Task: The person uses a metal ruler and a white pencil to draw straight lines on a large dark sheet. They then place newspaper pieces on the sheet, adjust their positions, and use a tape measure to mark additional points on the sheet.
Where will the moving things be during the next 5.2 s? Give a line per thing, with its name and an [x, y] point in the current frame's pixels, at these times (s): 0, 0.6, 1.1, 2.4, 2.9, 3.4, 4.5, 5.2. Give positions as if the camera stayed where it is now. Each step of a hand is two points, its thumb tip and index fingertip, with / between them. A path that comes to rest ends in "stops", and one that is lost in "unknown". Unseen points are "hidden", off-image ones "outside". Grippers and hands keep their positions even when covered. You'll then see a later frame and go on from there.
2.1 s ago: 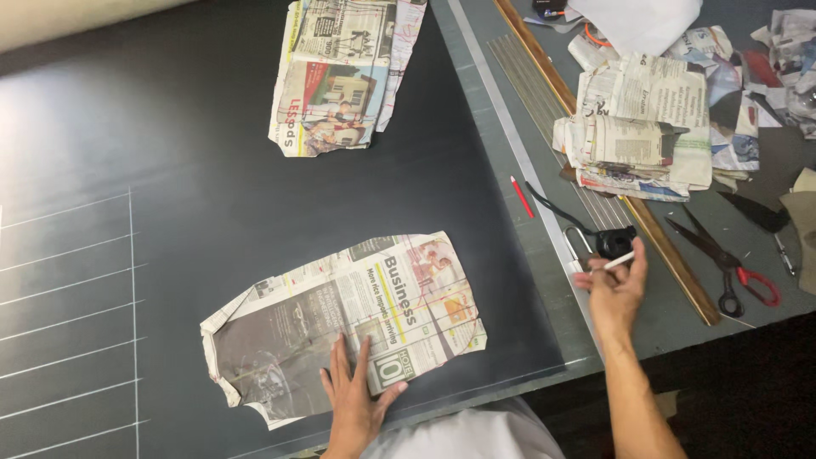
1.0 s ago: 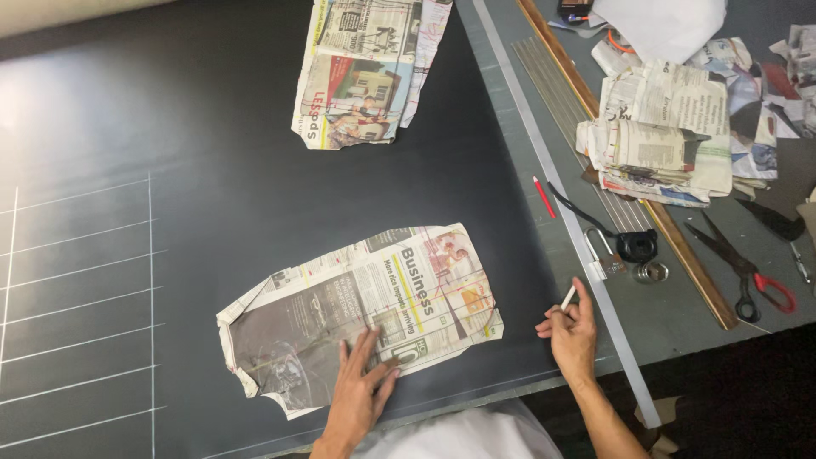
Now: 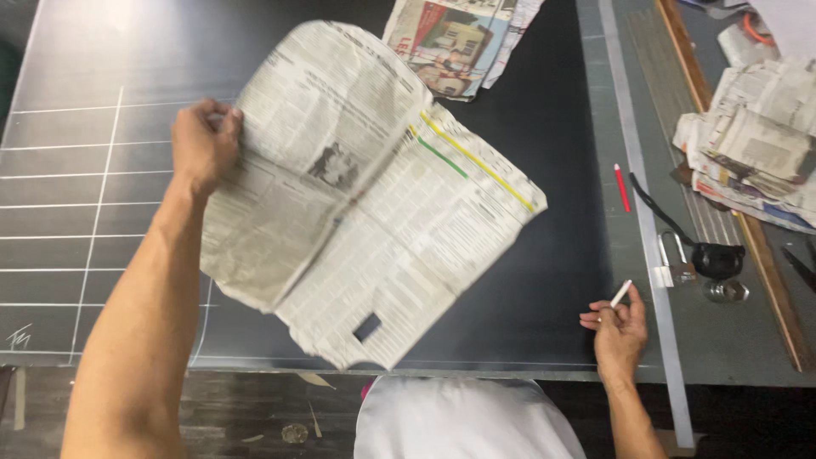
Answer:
large newspaper pattern with Business headline: [357, 204] [224, 130] [370, 248] [406, 215] [416, 220] [433, 207] [447, 173] [447, 173]
folded newspaper pattern with house picture: [459, 41] [459, 41] [459, 41] [459, 41] [459, 41] [459, 41] outside outside
white pencil: [621, 293] [621, 288] [548, 264] [461, 217] [492, 210] [507, 222] [530, 191] [563, 200]
left hand: [235, 113]/[231, 116] [317, 201]/[311, 196] [476, 279]/[473, 267] [437, 227]/[428, 196] [418, 222]/[403, 192] [430, 203]/[425, 169] outside [485, 229]/[484, 188]
right hand: [604, 307]/[628, 284] [607, 300]/[628, 278] [529, 270]/[531, 266] [467, 213]/[454, 186] [492, 204]/[490, 179] [510, 216]/[515, 190] [536, 186]/[544, 156] [570, 199]/[572, 172]

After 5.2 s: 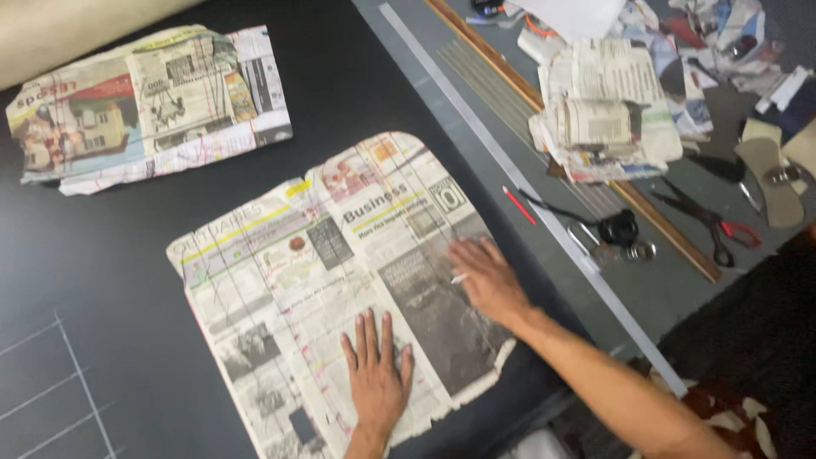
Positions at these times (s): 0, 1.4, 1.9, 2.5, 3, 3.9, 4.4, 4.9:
large newspaper pattern with Business headline: [347, 303] [347, 303] [347, 303] [347, 303] [347, 303] [347, 309] [368, 328] [345, 341]
white pencil: [459, 278] [420, 389] [630, 317] [672, 218] [663, 221] [620, 269] [513, 377] [508, 356]
silver padlock: [588, 246] [392, 371] [371, 400] stops
left hand: [408, 347]/[385, 313] [431, 408]/[352, 386] [443, 413]/[375, 373] [482, 331]/[462, 307] [520, 341]/[486, 312] [532, 388]/[487, 365] [473, 420]/[450, 390] [486, 417]/[450, 389]
right hand: [464, 273]/[453, 250] [408, 396]/[411, 356] [617, 309]/[614, 304] [655, 219]/[655, 207] [644, 231]/[640, 212] [598, 272]/[593, 256] [500, 396]/[492, 344] [493, 374]/[495, 335]

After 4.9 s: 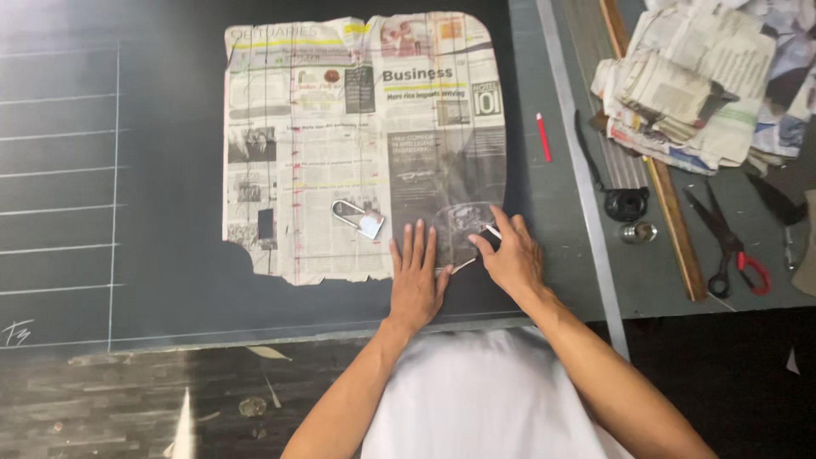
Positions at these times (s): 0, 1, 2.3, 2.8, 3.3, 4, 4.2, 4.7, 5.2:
white pencil: [493, 232] [459, 260] [464, 262] [482, 256] [658, 246] [623, 336] [612, 300] [770, 228] [789, 208]
long metal ruler: [584, 179] [584, 179] [584, 179] [584, 179] [584, 179] [579, 141] [577, 108] outside outside
left hand: [448, 268]/[430, 231] [441, 256]/[439, 230] [451, 256]/[439, 226] [458, 263]/[440, 221] [462, 264]/[468, 207] [466, 260]/[480, 191] [467, 261]/[481, 191] [492, 248]/[481, 182] [709, 162]/[698, 108]
right hand: [472, 240]/[492, 211] [464, 266]/[459, 255] [473, 267]/[462, 247] [474, 257]/[472, 247] [639, 237]/[660, 225] [599, 326]/[609, 325] [594, 293]/[603, 289] [745, 214]/[743, 209] outside

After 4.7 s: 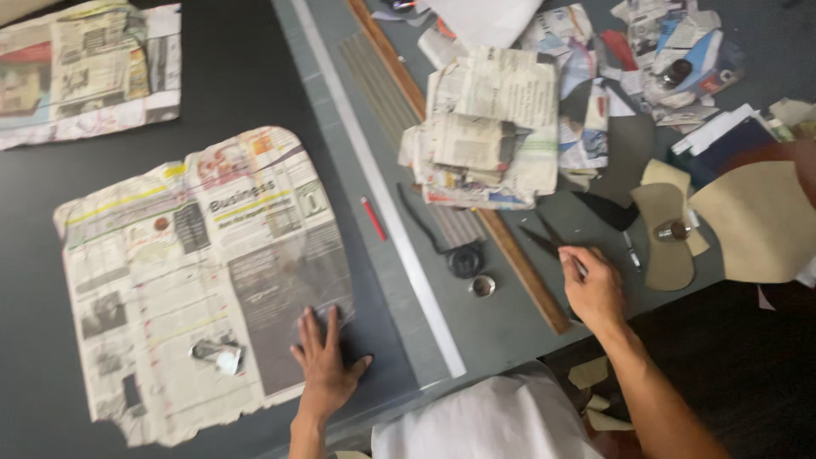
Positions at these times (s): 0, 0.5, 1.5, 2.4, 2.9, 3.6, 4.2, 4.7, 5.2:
white pencil: [580, 266] [600, 234] stops
dark round metal weight: [675, 74] [675, 74] [731, 63] outside stops
curved newspaper scrap: hidden [653, 40] [653, 40] [607, 9] [567, 46] [566, 19] [634, 124] [615, 109] [604, 98]
curved newspaper strip with text: hidden hidden [731, 13] [766, 41] [790, 61] outside [656, 22] [676, 46] [678, 18]
blue newspaper piece: hidden [722, 48] [722, 48] [722, 48] [722, 48] [722, 48] [722, 48] [722, 48] [710, 64]
left hand: [367, 361]/[331, 305] [494, 235]/[458, 198] [721, 114]/[720, 80] outside [582, 10]/[581, 12] outside [687, 84]/[682, 67] [620, 97]/[628, 73] [613, 77]/[622, 48]
right hand: [560, 256]/[561, 249] [607, 186]/[605, 177] [730, 68]/[735, 46] [676, 126]/[696, 96] [786, 78]/[791, 67] outside [677, 113]/[681, 92] [740, 114]/[740, 96] [745, 105]/[738, 93]

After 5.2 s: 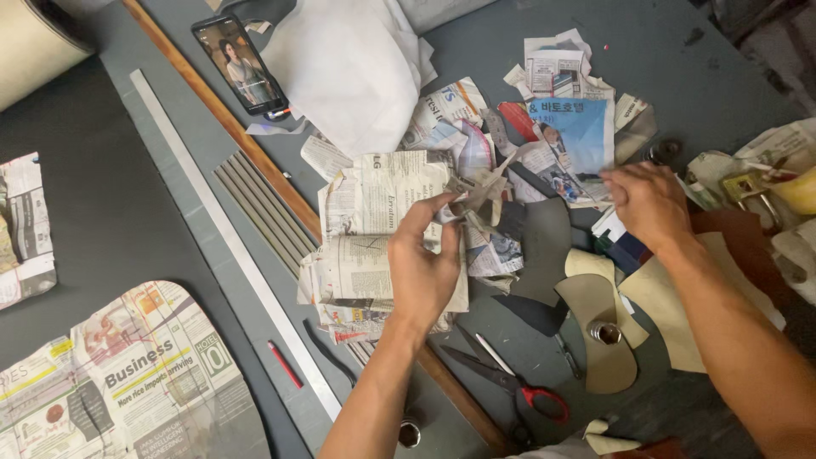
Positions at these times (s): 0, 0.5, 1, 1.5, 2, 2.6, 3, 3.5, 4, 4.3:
dark round metal weight: [663, 153] [663, 153] [663, 153] [663, 153] [663, 153] [663, 153] [615, 148] [561, 164] hidden hidden
curved newspaper scrap: [469, 207] [460, 200] [442, 240] [460, 227] [477, 70] [483, 119] [492, 127] [492, 127] hidden hidden
curved newspaper strip with text: [491, 181] [482, 158] [499, 184] [497, 190] [559, 130] [609, 81] [575, 116] [575, 116] hidden hidden
blue newspaper piece: [574, 147] [530, 226] [454, 232] [467, 241] [481, 133] [526, 119] [515, 142] stops
pale blue newspaper pattern piece with cutout: hidden hidden hidden hidden [717, 86] [696, 121] [684, 139] [565, 218] [356, 355] outside
white newspaper pattern piece with portrait: hidden [562, 118] [562, 118] [559, 126] hidden hidden hidden hidden [283, 283] [183, 355]
left hand: [451, 224]/[453, 195] [490, 235]/[507, 203] [487, 268]/[494, 232] [439, 250]/[449, 213] [464, 76]/[474, 42] [551, 182]/[571, 153] [547, 226]/[554, 193] [510, 286]/[501, 248] [346, 391]/[345, 359] outside
right hand: [614, 184]/[606, 171] [540, 276]/[524, 264] [519, 251]/[518, 237] [609, 189]/[598, 179] [781, 105]/[787, 98] [632, 153]/[646, 132] [606, 171]/[638, 165] [550, 174]/[570, 147] [293, 286]/[280, 269] [87, 425]/[63, 406]

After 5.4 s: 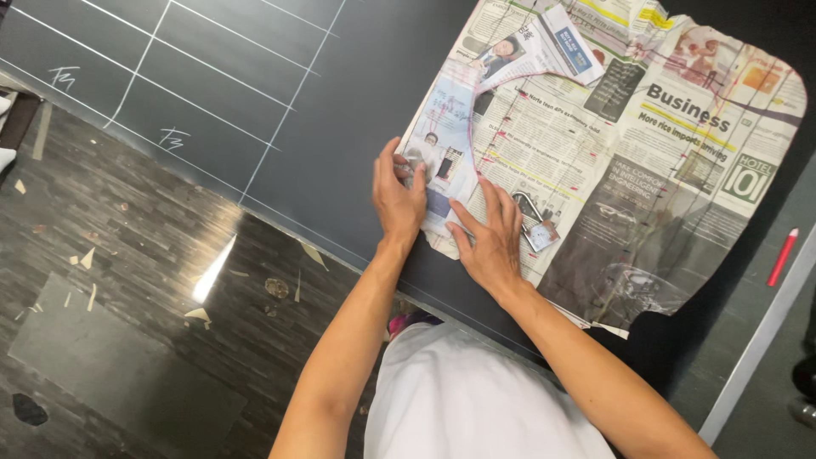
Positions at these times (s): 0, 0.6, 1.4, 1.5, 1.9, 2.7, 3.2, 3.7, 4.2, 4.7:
pale blue newspaper pattern piece with cutout: [442, 153] [440, 150] [441, 151] [440, 150] [441, 151] [441, 151] [444, 151] [452, 127] [459, 136] [467, 133]
left hand: [422, 167]/[401, 144] [423, 194]/[408, 156] [423, 203]/[407, 156] [423, 204]/[408, 156] [423, 205]/[409, 155] [422, 206]/[410, 155] [422, 192]/[410, 154] [459, 204]/[476, 179] [468, 205]/[482, 183] [473, 207]/[489, 185]
right hand: [449, 228]/[449, 204] [446, 231]/[468, 191] [445, 236]/[471, 191] [445, 236]/[472, 191] [446, 237]/[462, 197] [446, 235]/[463, 195] [447, 236]/[462, 196] [458, 236]/[475, 192] [512, 305]/[526, 260] [554, 333]/[573, 294]

